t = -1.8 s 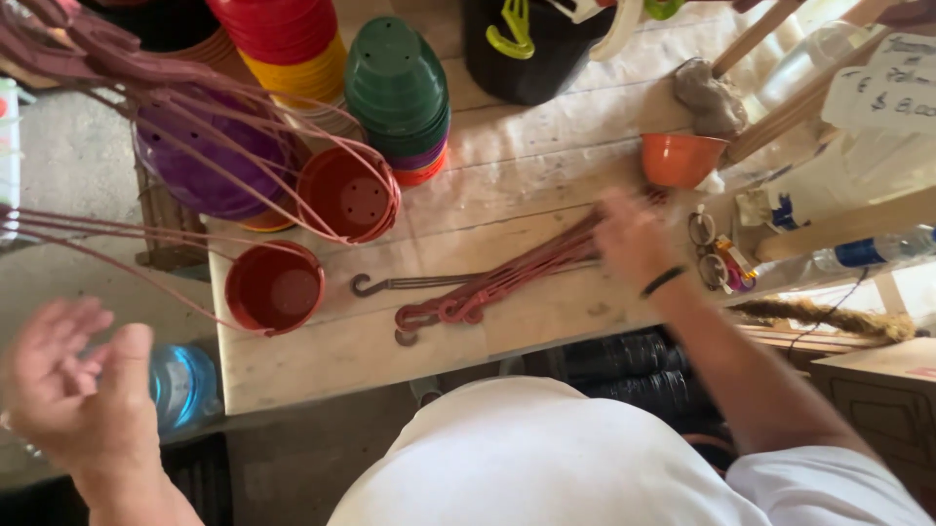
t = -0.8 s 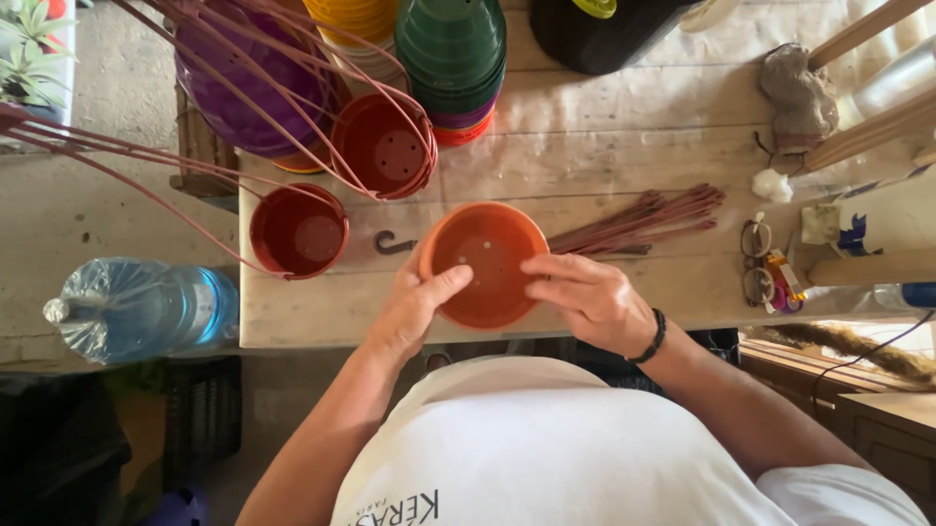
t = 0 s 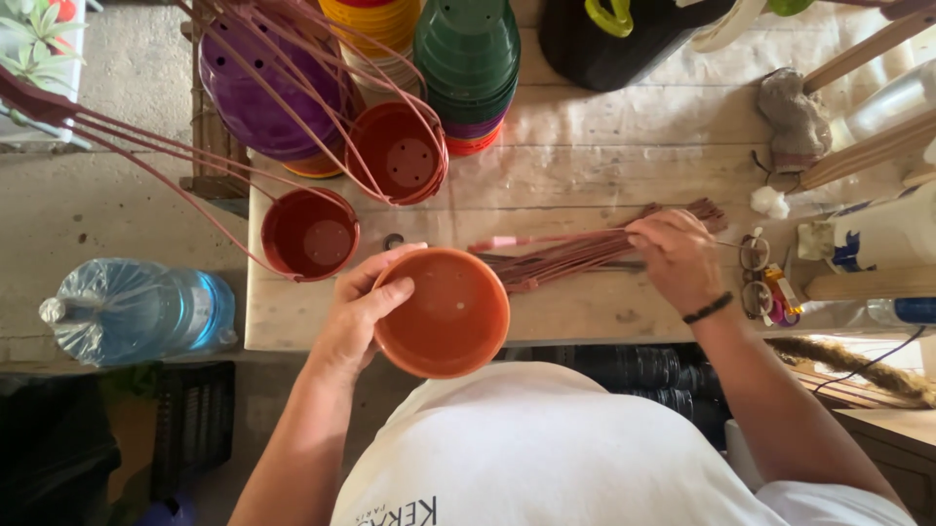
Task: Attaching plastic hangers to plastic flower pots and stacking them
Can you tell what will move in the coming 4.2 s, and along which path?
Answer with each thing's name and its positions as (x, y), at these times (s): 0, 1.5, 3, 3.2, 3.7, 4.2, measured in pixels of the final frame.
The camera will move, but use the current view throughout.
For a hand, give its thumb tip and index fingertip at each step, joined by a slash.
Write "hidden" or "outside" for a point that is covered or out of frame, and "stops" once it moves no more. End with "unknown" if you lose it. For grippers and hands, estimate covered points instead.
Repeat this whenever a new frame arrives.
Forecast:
orange plastic flower pot: (442, 311) (460, 375) (432, 331) (423, 332) (447, 321) (475, 302)
reddish three-strand plastic hanger: (600, 237) (625, 150) (608, 320) (633, 299) (743, 359) (751, 383)
left hand: (415, 282)/(416, 249) (481, 304)/(496, 289) (450, 307)/(445, 289) (448, 302)/(440, 291) (440, 297)/(490, 279) (455, 295)/(521, 273)
right hand: (632, 236)/(630, 231) (573, 351)/(573, 338) (551, 316)/(554, 303) (550, 336)/(561, 336) (607, 337)/(604, 332) (609, 339)/(600, 332)

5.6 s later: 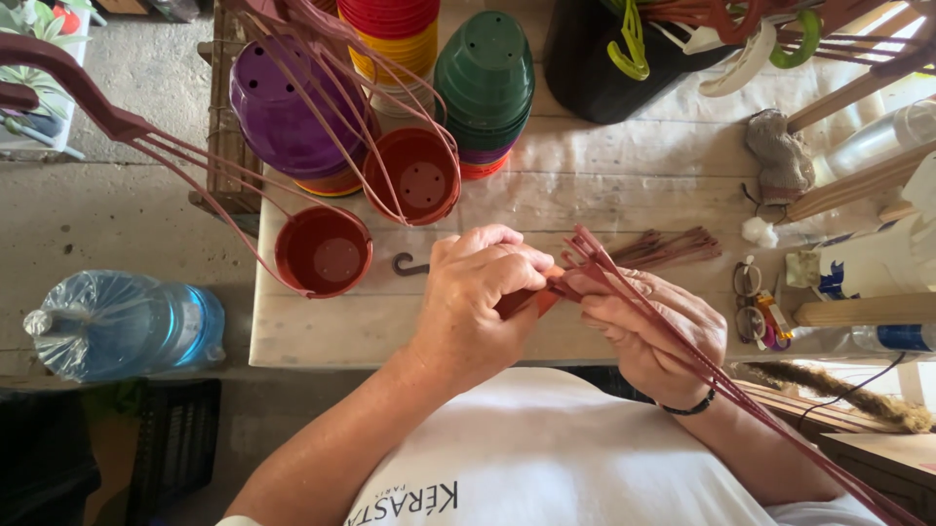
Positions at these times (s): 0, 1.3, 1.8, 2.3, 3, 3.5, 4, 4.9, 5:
orange plastic flower pot: (529, 295) (509, 328) (509, 304) (507, 301) (503, 294) (508, 297) (500, 287) (518, 324) (522, 326)
reddish three-strand plastic hanger: (746, 402) (776, 348) (836, 273) (763, 232) (742, 209) (695, 181) (693, 194) (766, 421) (768, 438)
left hand: (551, 284)/(531, 294) (504, 288)/(520, 265) (495, 273)/(505, 249) (492, 269)/(498, 241) (536, 316)/(538, 310) (512, 311)/(515, 312) (514, 342)/(516, 336) (515, 285)/(517, 280) (530, 307)/(537, 282)
right hand: (603, 321)/(586, 309) (640, 320)/(671, 241) (635, 316)/(640, 304) (584, 307)/(591, 294) (560, 299)/(559, 285) (562, 318)/(563, 309) (544, 298)/(548, 296) (553, 287)/(546, 274) (553, 289)/(544, 281)

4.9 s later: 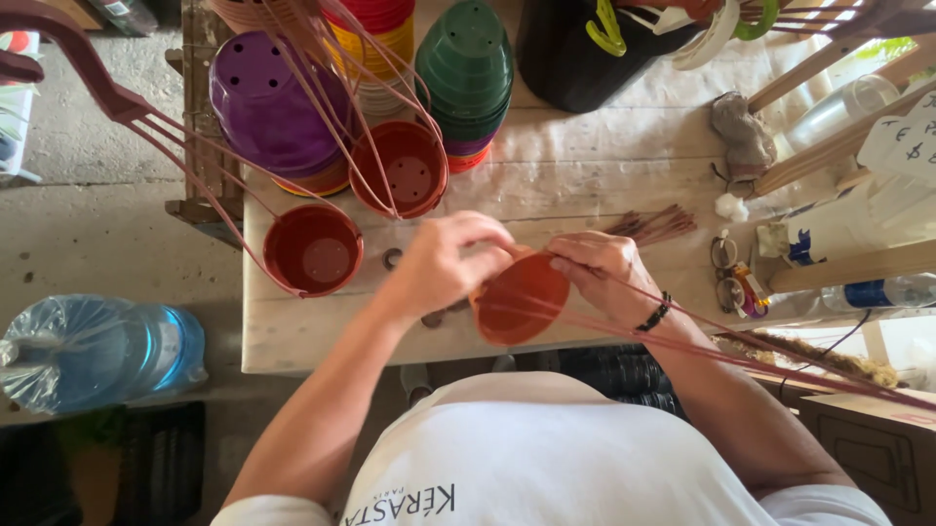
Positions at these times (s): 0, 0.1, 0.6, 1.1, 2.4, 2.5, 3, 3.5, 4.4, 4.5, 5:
orange plastic flower pot: (519, 297) (524, 298) (548, 284) (540, 290) (544, 295) (544, 296) (541, 298) (540, 300) (538, 263) (534, 261) (547, 266)
reddish three-strand plastic hanger: (760, 365) (765, 377) (779, 405) (716, 432) (739, 440) (739, 441) (745, 444) (744, 431) (786, 199) (783, 176) (812, 204)
left hand: (515, 257)/(517, 252) (529, 280)/(535, 255) (541, 271)/(566, 239) (546, 266)/(564, 236) (555, 266)/(564, 248) (556, 266)/(564, 248) (549, 268)/(560, 251) (542, 266)/(552, 239) (519, 225)/(526, 199) (512, 226)/(516, 197) (528, 245)/(520, 212)
right hand: (550, 260)/(541, 248) (551, 259)/(542, 252) (576, 246)/(579, 236) (590, 243)/(589, 234) (583, 261)/(587, 266) (582, 260)/(585, 269) (576, 257)/(581, 267) (574, 262)/(573, 265) (555, 313)/(553, 302) (576, 302)/(574, 298) (594, 253)/(596, 249)

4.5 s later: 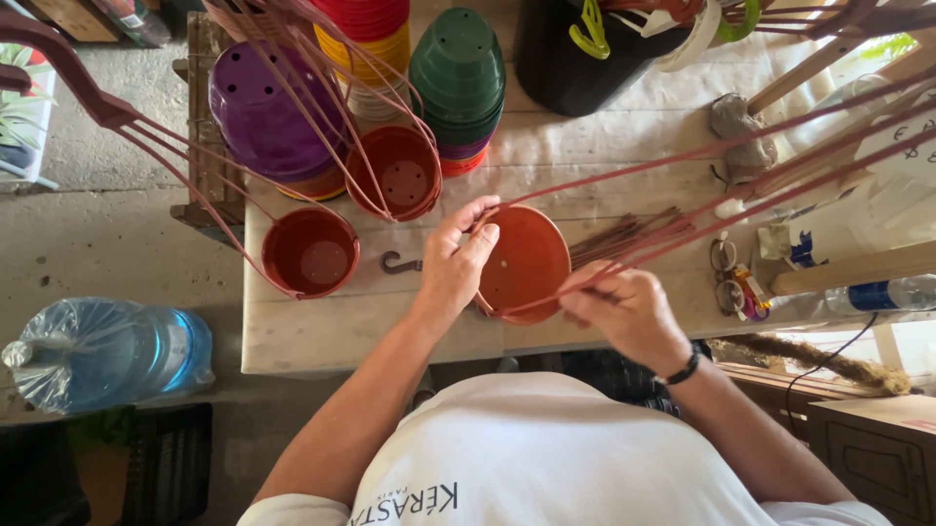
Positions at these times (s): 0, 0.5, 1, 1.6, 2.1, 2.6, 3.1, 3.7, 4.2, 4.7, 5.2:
orange plastic flower pot: (519, 263) (532, 268) (539, 320) (531, 316) (531, 312) (530, 306) (533, 309) (525, 308) (516, 304) (475, 302) (373, 320)
reddish three-strand plastic hanger: (760, 175) (804, 208) (725, 322) (684, 415) (754, 507) (742, 479) (756, 468) (721, 416) (665, 383) (587, 357) (157, 292)
left hand: (497, 228)/(500, 200) (510, 247)/(502, 214) (548, 277)/(552, 259) (525, 293)/(548, 257) (522, 291)/(545, 256) (522, 285)/(544, 255) (533, 284)/(550, 255) (526, 280)/(542, 253) (509, 272)/(525, 247) (452, 274)/(462, 242) (327, 304)/(322, 278)
right hand: (559, 303)/(558, 299) (582, 255)/(584, 251) (559, 262)/(564, 259) (570, 265)/(579, 260) (584, 275)/(604, 271) (566, 268)/(588, 265) (555, 268)/(575, 264) (545, 261)/(561, 259) (535, 255)/(548, 252) (491, 256)/(494, 241) (400, 353)/(377, 324)

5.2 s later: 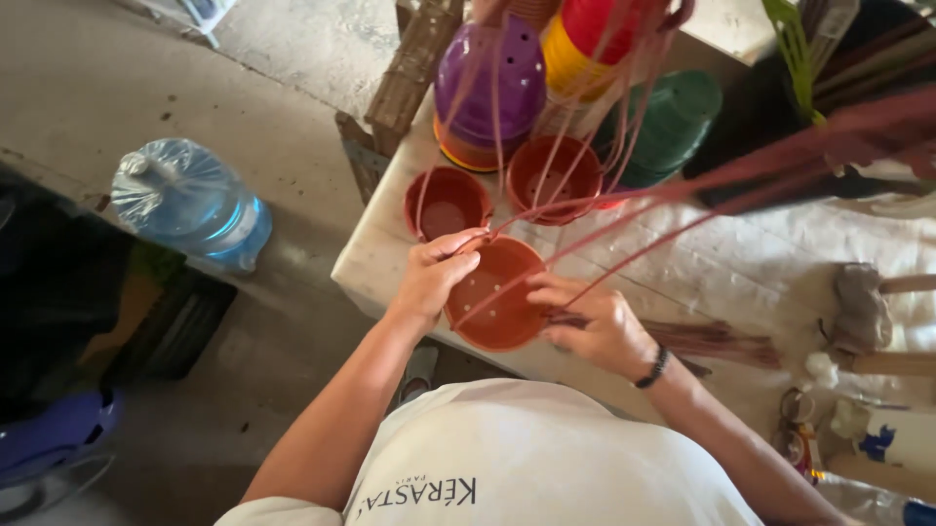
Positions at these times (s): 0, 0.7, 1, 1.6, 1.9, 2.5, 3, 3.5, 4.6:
orange plastic flower pot: (496, 292) (475, 221) (473, 207) (458, 207) (460, 207) (449, 213) stops
reddish three-strand plastic hanger: (731, 178) (674, 128) (598, 92) (535, 75) (555, 97) (526, 89) stops
dark red pot with attached hanger: (446, 205) (429, 193) (424, 197) hidden hidden hidden hidden hidden hidden
bundle of reddish plastic hangers: (680, 340) (680, 340) (680, 340) (680, 340) (680, 340) (680, 340) (680, 340) (651, 334) (622, 319)
dark brown plastic hanger: (564, 272) (564, 272) (564, 272) (564, 272) (564, 272) (564, 272) (564, 272) (608, 298) (526, 266)
left hand: (482, 257)/(486, 234) (426, 233)/(424, 222) (435, 235)/(431, 225) (423, 239)/(418, 230) (425, 239)/(422, 229) (422, 233)/(413, 216) (511, 315)/(518, 287) (538, 329)/(558, 273) (513, 308)/(530, 253)
right hand: (535, 332)/(528, 296) (489, 266)/(494, 257) (473, 251)/(481, 243) (458, 244)/(465, 234) (462, 246)/(467, 233) (535, 277)/(536, 249) (658, 347)/(661, 334) (660, 364)/(663, 324) (614, 280)/(622, 263)

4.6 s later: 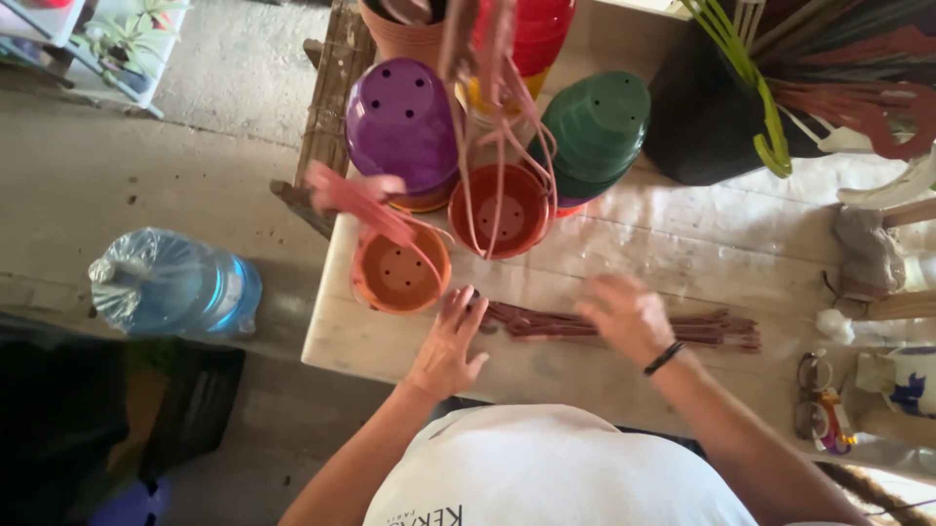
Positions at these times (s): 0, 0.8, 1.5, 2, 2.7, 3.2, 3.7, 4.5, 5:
orange plastic flower pot: (401, 267) (401, 267) (401, 267) (401, 267) (401, 267) (401, 267) (441, 364) (382, 316) (388, 262)
reddish three-strand plastic hanger: (373, 216) (373, 216) (373, 216) (373, 216) (373, 216) (373, 216) (711, 433) (508, 268) (379, 163)
dark brown plastic hanger: (490, 305) (469, 303) stops
stack of terracotta and black pots: hidden hidden outside outside outside (297, 416) (259, 367) (161, 362) (356, 424)
left hand: (484, 357)/(484, 301) (431, 362)/(438, 342) outside outside outside (359, 162)/(368, 159) (356, 262)/(360, 257) (173, 433)/(171, 417) (310, 394)/(316, 375)
right hand: (581, 306)/(585, 286) (650, 200)/(661, 170) (578, 322)/(578, 312) (541, 356)/(544, 340) (550, 332)/(549, 322) (614, 370)/(610, 360) (620, 413)/(618, 345) (381, 351)/(393, 370) (366, 277)/(365, 262)

